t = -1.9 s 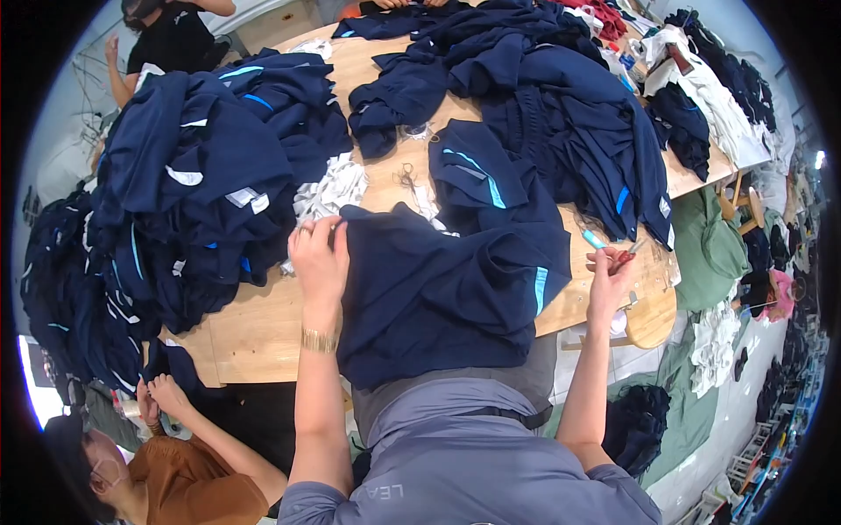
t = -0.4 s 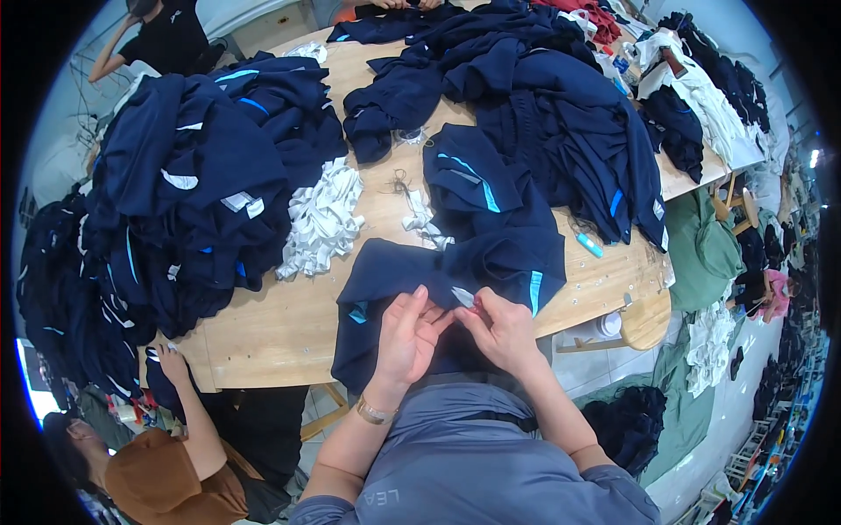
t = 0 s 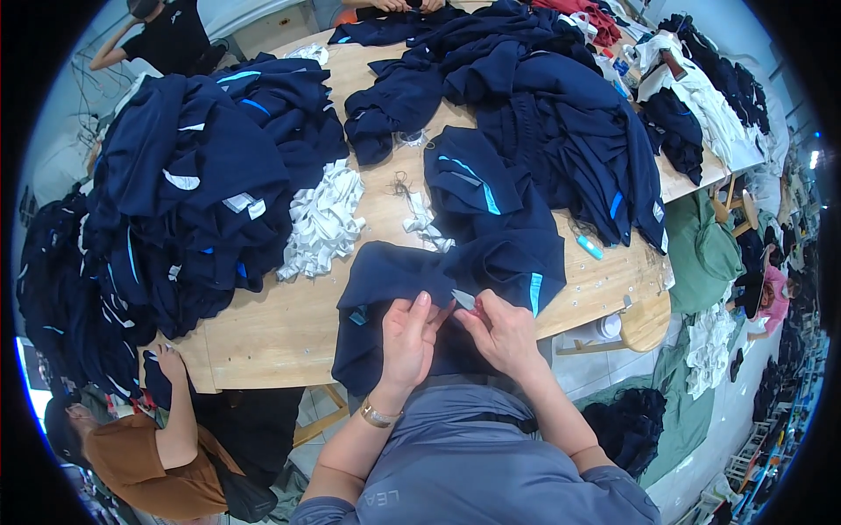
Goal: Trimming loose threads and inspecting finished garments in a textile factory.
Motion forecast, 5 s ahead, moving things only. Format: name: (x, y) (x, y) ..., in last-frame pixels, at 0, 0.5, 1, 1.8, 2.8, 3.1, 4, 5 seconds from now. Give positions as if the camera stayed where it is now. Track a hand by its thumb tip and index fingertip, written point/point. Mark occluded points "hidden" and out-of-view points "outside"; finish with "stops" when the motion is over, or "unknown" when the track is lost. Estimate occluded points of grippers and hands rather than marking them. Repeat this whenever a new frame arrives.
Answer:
navy shorts with light blue stripes: (449, 299) (448, 297) (448, 294) (461, 311) stops
red thread snips: (470, 303) (467, 304) (495, 306) (525, 275) (491, 305) (488, 304) (487, 303) (521, 292)
left hand: (421, 297)/(434, 298) (425, 302)/(432, 298) (437, 305)/(456, 299) (444, 285)/(450, 284) (445, 287)/(442, 266) (448, 288)/(444, 266) (448, 283)/(451, 263) (443, 285)/(441, 261)
right hand: (458, 314)/(481, 315) (456, 313)/(477, 314) (471, 299)/(489, 295) (494, 283)/(510, 287) (481, 319)/(501, 315) (478, 319)/(500, 312) (475, 319)/(500, 302) (497, 287)/(499, 287)

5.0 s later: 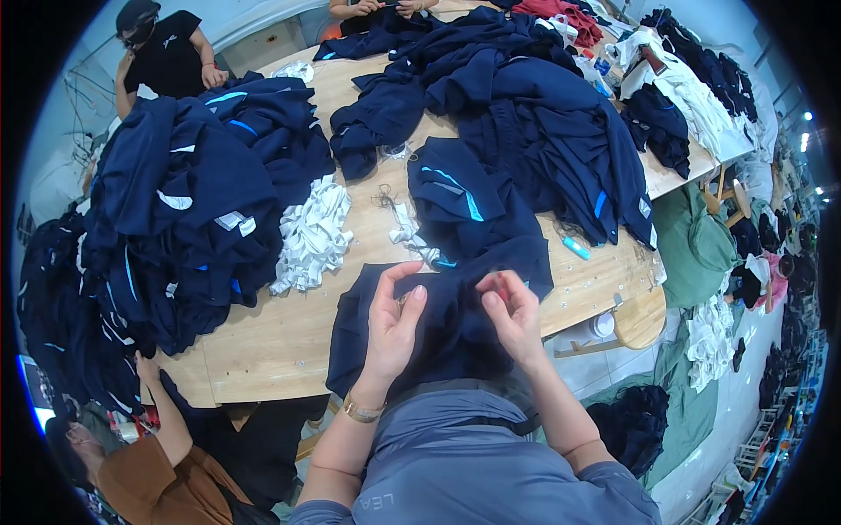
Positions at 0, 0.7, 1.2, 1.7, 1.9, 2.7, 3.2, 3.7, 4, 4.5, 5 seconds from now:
navy shorts with light blue stripes: (444, 319) (443, 322) (440, 320) (441, 319) (443, 321) (419, 314) (422, 311) (422, 316) (413, 318) (407, 316) (414, 303)
red thread snips: (505, 295) (471, 305) (471, 307) (487, 288) (487, 285) (515, 247) (431, 294) (442, 290) (454, 270) (481, 244) (437, 330)
left hand: (425, 292)/(423, 269) (427, 292)/(424, 268) (422, 287)/(422, 265) (426, 284)/(424, 260) (430, 285)/(426, 261) (349, 299)/(336, 298) (385, 292)/(385, 299) (411, 301)/(404, 304) (374, 281)/(377, 289) (371, 285)/(378, 286) (401, 292)/(424, 303)
right hand: (480, 292)/(482, 292) (459, 316)/(482, 309) (459, 319)/(484, 306) (467, 302)/(488, 294) (461, 295)/(476, 282) (493, 243)/(496, 237) (423, 301)/(413, 276) (438, 304)/(421, 283) (439, 283)/(443, 288) (463, 247)/(460, 261) (424, 326)/(428, 321)

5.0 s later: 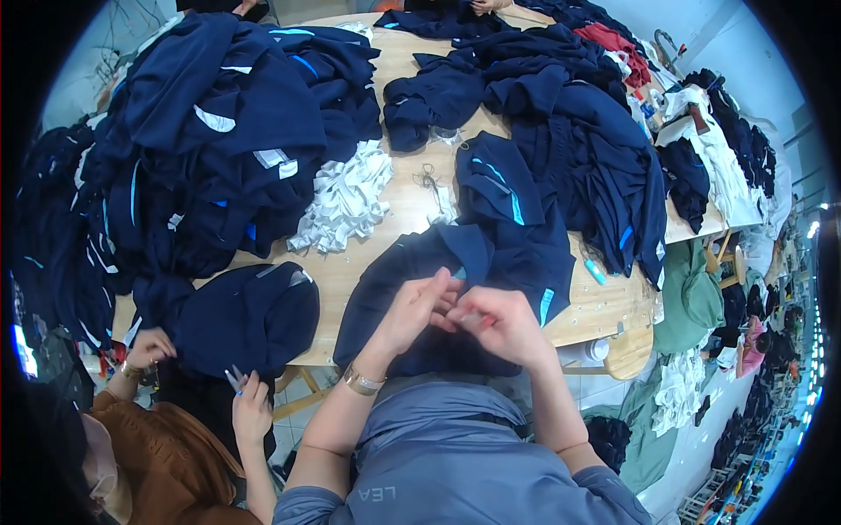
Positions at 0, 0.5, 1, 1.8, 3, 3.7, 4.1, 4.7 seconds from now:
navy shorts with light blue stripes: (453, 289) (453, 293) (451, 293) (449, 296) (433, 271) (418, 282) (409, 281) (455, 274)
red thread snips: (476, 320) (480, 315) (489, 311) (397, 357) (478, 370) (492, 297) (459, 269) (596, 263)
left hand: (445, 275)/(461, 291) (414, 271)/(424, 276) (399, 269)/(411, 266) (344, 321)/(346, 336) (323, 288)/(383, 267) (319, 310)/(335, 295) (318, 294)/(339, 282) (390, 327)/(387, 310)
right hand: (464, 314)/(468, 310) (485, 316)/(483, 304) (485, 308)/(492, 300) (398, 379)/(403, 355) (449, 371)/(456, 360) (461, 303)/(467, 305) (440, 282)/(438, 266) (579, 247)/(579, 247)

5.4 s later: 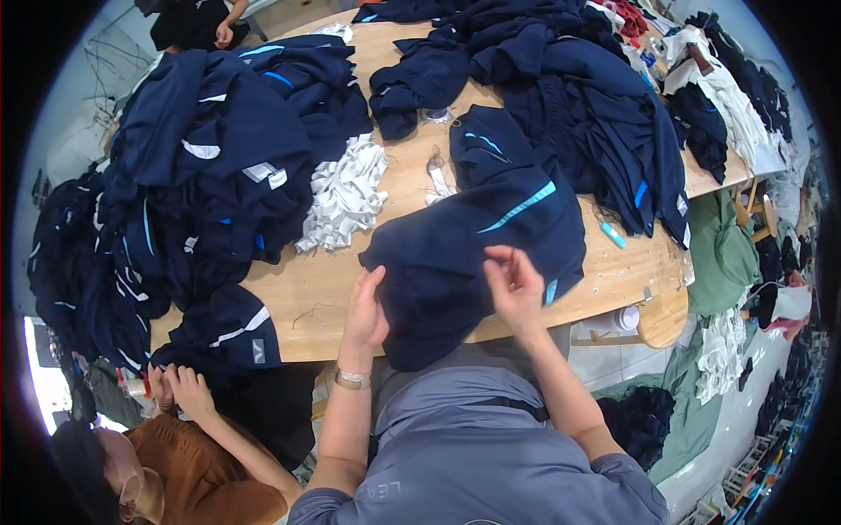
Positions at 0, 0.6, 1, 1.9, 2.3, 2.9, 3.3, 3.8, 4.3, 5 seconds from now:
navy shorts with light blue stripes: (467, 262) (452, 276) (462, 265) (472, 282) (202, 67) (199, 113) stops
navy shorts with light blue stripes: (493, 147) (493, 147) (493, 147) (493, 147) (493, 147) (493, 147) (575, 204) (499, 249) (499, 312) (508, 267)
red thread snips: (510, 276) (504, 290) (536, 286) (563, 310) (613, 264) (555, 265) (692, 231) (667, 223) (586, 347) (703, 182)
bunch of white label scraps and threads: (438, 180) (438, 180) (438, 180) (438, 180) (438, 180) (438, 180) (438, 180) (438, 192) (438, 201) hidden
left hand: (378, 267)/(392, 253) (356, 295)/(349, 283) (452, 324)/(443, 281) (428, 308)/(434, 277) unknown
right hand: (486, 266)/(490, 253) (503, 290)/(503, 281) (519, 274)/(527, 272) (534, 323)/(536, 318) (593, 265)/(587, 263) (538, 261)/(554, 249) (656, 208)/(659, 205) (659, 235)/(648, 239) (589, 395)/(565, 386) (702, 208)/(682, 205)

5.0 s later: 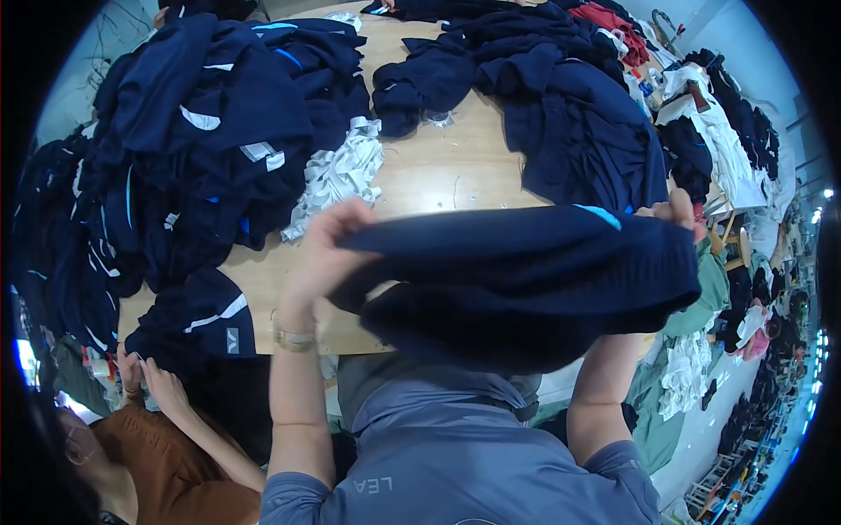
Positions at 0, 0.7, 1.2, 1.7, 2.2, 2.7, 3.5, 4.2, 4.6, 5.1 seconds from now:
navy shorts with light blue stripes: (513, 276) (387, 247) (410, 254) (408, 256) (404, 240) stops
red thread snips: (696, 214) (595, 252) (549, 267) (468, 313) (501, 290) (475, 310) (489, 311) (468, 282) stops
left hand: (394, 261)/(386, 240) (433, 296)/(446, 307) (395, 268)/(391, 246) (434, 324)/(450, 334) (423, 262)/(452, 259) (422, 259)/(447, 270) (414, 251)/(437, 254) (414, 261)/(439, 257) (424, 264)/(441, 272) (426, 267)/(437, 274)
right hand: (694, 238)/(675, 232) (495, 279)/(507, 270) (540, 265)/(542, 267) (477, 319)/(463, 294) (461, 285)/(482, 284) (445, 305)/(457, 307) (466, 313)/(473, 304) (460, 292)/(484, 283) stops

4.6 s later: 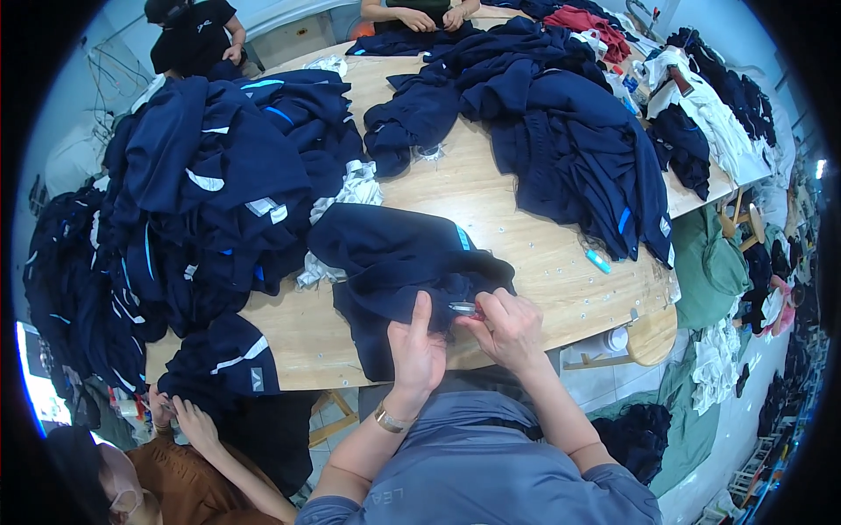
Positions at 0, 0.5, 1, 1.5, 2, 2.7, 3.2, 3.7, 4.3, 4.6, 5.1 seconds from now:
red thread snips: (468, 310) (468, 311) (468, 308) (479, 313) (473, 354) (465, 306) (465, 309) (468, 307) (465, 309) (486, 297) (451, 355)
right hand: (460, 320)/(482, 309) (461, 321)/(483, 310) (460, 320)/(481, 307) (460, 326)/(481, 307) (454, 362)/(464, 340) (452, 321)/(479, 311) (456, 322)/(482, 310) (458, 321)/(485, 311) (458, 322)/(482, 307) (466, 309)/(484, 303) (444, 352)/(449, 343)

